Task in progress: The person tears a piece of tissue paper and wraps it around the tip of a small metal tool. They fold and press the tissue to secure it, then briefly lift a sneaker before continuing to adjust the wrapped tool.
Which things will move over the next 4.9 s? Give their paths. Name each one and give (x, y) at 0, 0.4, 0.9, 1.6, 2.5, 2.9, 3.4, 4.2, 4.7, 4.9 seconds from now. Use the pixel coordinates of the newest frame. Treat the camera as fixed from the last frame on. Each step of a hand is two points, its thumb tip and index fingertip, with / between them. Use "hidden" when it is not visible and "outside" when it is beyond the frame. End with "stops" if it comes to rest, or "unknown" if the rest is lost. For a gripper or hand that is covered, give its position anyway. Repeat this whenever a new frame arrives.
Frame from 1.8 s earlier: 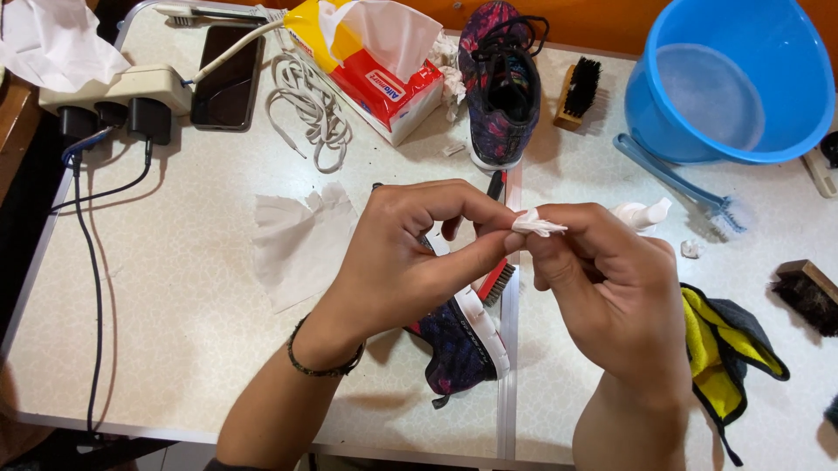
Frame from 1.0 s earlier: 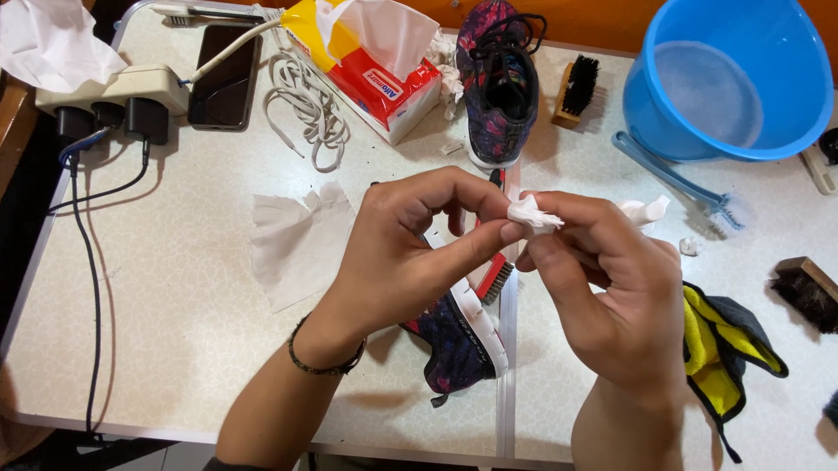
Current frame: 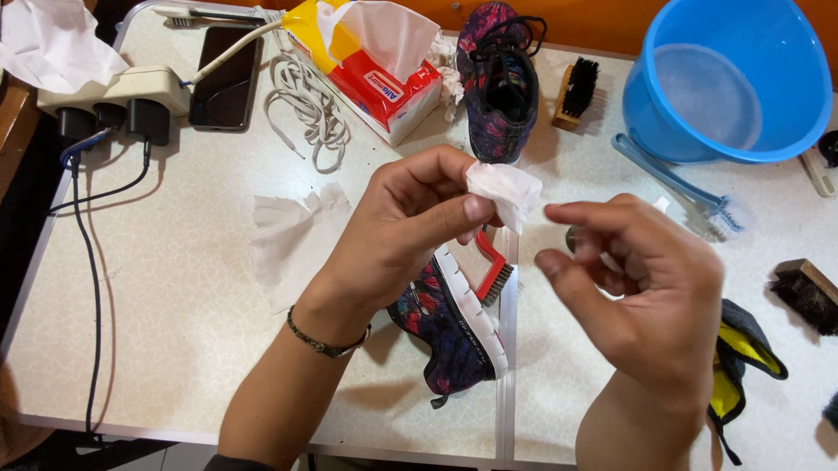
small piece of white tissue: (505, 192) (516, 220) (531, 213) (518, 223) (507, 225) (512, 220) (514, 224) (521, 233) (534, 223) (526, 233)
metal pick tool with white handle: (588, 251) (587, 249) (611, 256) (592, 235) (591, 254) (599, 255) (609, 255) (610, 254) (590, 242) (598, 241)
left hand: (487, 209)/(490, 196) (498, 231)/(502, 217) (526, 283)/(511, 190) (522, 223)/(517, 201) (535, 234)/(510, 200) (509, 229)/(509, 227) (522, 228)/(483, 223) (525, 245)/(523, 211) (519, 229)/(511, 214) (529, 251)/(528, 174)
right hand: (538, 250)/(551, 216) (558, 259)/(545, 239) (582, 225)/(574, 229) (552, 231)/(552, 197) (529, 220)/(539, 217) (521, 220)/(531, 232) (526, 223)/(550, 230) (525, 239)/(552, 235) (524, 240)/(527, 222) (539, 238)/(541, 226)

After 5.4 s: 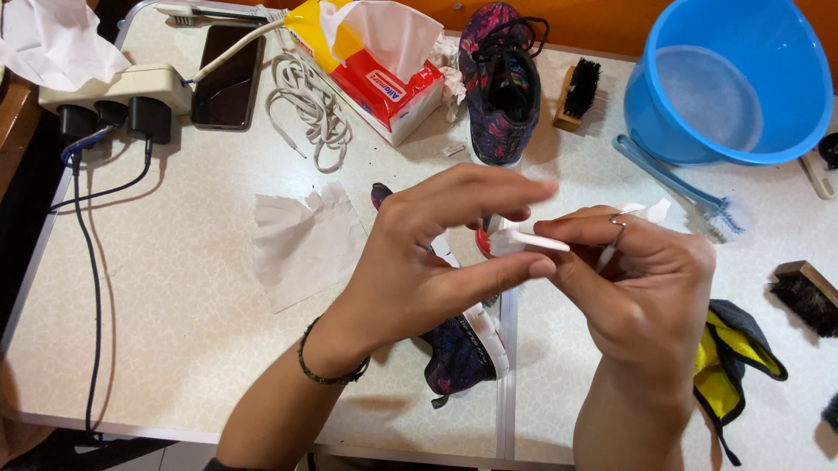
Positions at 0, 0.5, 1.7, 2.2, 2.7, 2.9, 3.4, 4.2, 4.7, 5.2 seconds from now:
small piece of white tissue: (526, 241) (492, 197) (496, 221) (497, 217) (489, 200) (482, 195) (495, 209) (528, 219) (536, 213) (567, 229)
metal pick tool with white handle: (608, 253) (589, 229) (534, 217) (533, 216) (527, 221) (530, 221) (520, 225) hidden hidden hidden
left hand: (549, 272)/(550, 189) (505, 204)/(506, 195) (488, 205)/(506, 189) (499, 202)/(516, 185) (480, 195)/(489, 167) (458, 182)/(480, 159) (476, 199)/(494, 171) (513, 217)/(516, 209) (500, 197)/(510, 190) (535, 231)/(536, 217)
right hand: (542, 249)/(548, 235) (565, 237)/(539, 199) (544, 240)/(548, 226) (543, 240)/(546, 226) (536, 246)/(539, 232) (542, 247)/(545, 234) (523, 249)/(533, 236) (531, 242)/(573, 226) (550, 222)/(593, 216) (544, 241)/(574, 175)

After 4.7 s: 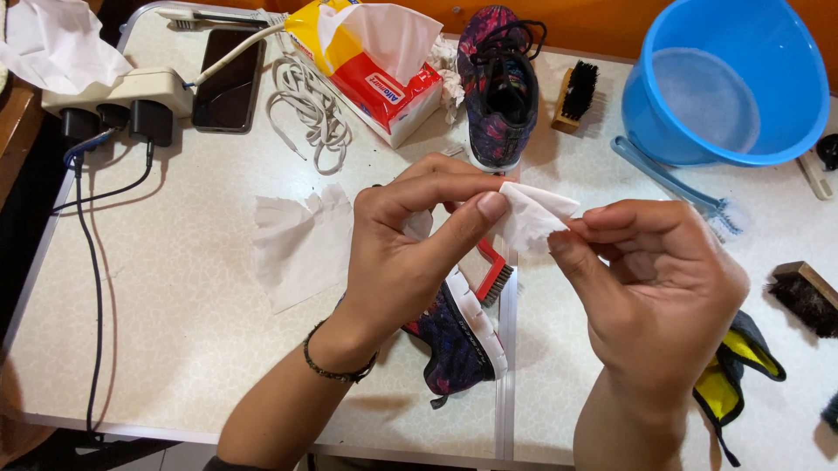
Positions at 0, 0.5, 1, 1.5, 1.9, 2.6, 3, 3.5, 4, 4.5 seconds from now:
small piece of white tissue: (534, 215) (565, 230) (571, 232) (494, 168) (522, 193) (516, 192) (502, 182) (503, 183) (533, 209) (523, 188)
metal pick tool with white handle: hidden hidden hidden (586, 159) (653, 208) (630, 200) (610, 192) (668, 197) (674, 219) (678, 226)
left hand: (498, 199)/(508, 192) (533, 232)/(533, 219) (519, 223)/(522, 211) (446, 168)/(449, 164) (481, 188)/(486, 187) (473, 190)/(474, 174) (465, 181)/(466, 169) (451, 187)/(453, 165) (495, 224)/(485, 204) (497, 222)/(496, 204)
right hand: (548, 224)/(591, 218) (542, 242)/(571, 177) (558, 231)/(557, 231) (592, 268)/(637, 282) (693, 214)/(669, 198) (650, 197)/(695, 192) (629, 193)/(664, 188) (693, 196)/(712, 189) (701, 209)/(731, 200) (699, 221)/(745, 221)

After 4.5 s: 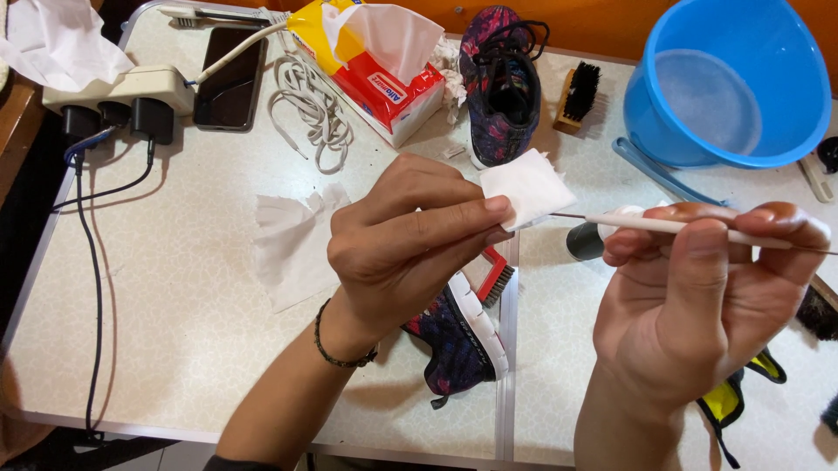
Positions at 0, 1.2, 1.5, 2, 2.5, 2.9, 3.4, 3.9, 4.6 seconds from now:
small piece of white tissue: (526, 188) (546, 216) (541, 205) (537, 202) (551, 220) (571, 244) (567, 235) (570, 270) (573, 276)
metal pick tool with white handle: (681, 228) (589, 238) (589, 231) (566, 233) (590, 238) hidden hidden hidden hidden
left hand: (500, 223)/(500, 204) (504, 229)/(483, 207) (498, 214)/(476, 196) (496, 217)/(472, 190) (509, 230)/(495, 203) (524, 243)/(512, 222) (521, 234)/(515, 231) (521, 244)/(523, 236) (527, 245)/(531, 238)
right hand: (702, 223)/(749, 223) (569, 248)/(572, 167) (591, 244)/(582, 182) (575, 221)/(595, 222) (557, 258)/(602, 159) (550, 236)/(548, 235) (556, 238)/(563, 219) (536, 249)/(547, 252) (541, 252)/(549, 248)

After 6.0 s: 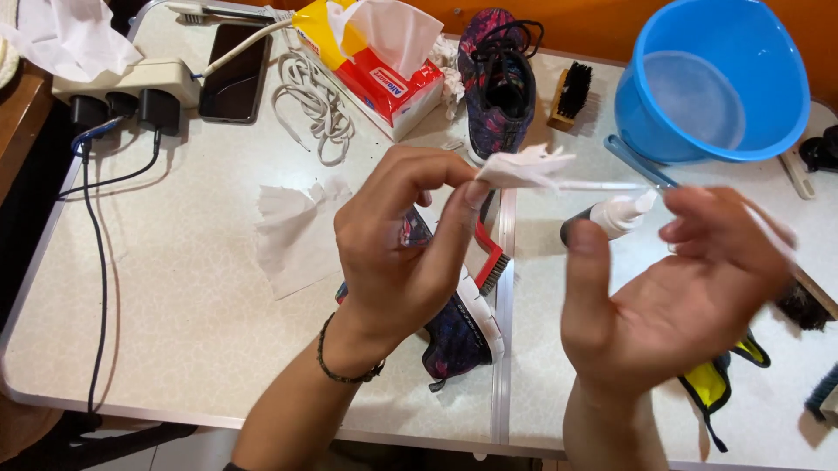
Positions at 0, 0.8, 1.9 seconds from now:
small piece of white tissue: (524, 169) (578, 246) (562, 227)
metal pick tool with white handle: (596, 186) hidden (701, 212)
floral sneaker with white sole: (452, 324) (452, 324) (425, 296)
left hand: (473, 183)/(472, 181) (525, 226)/(525, 219) (402, 250)/(351, 293)
right hand: (584, 216)/(683, 207) (552, 278)/(644, 176) (557, 226)/(586, 196)

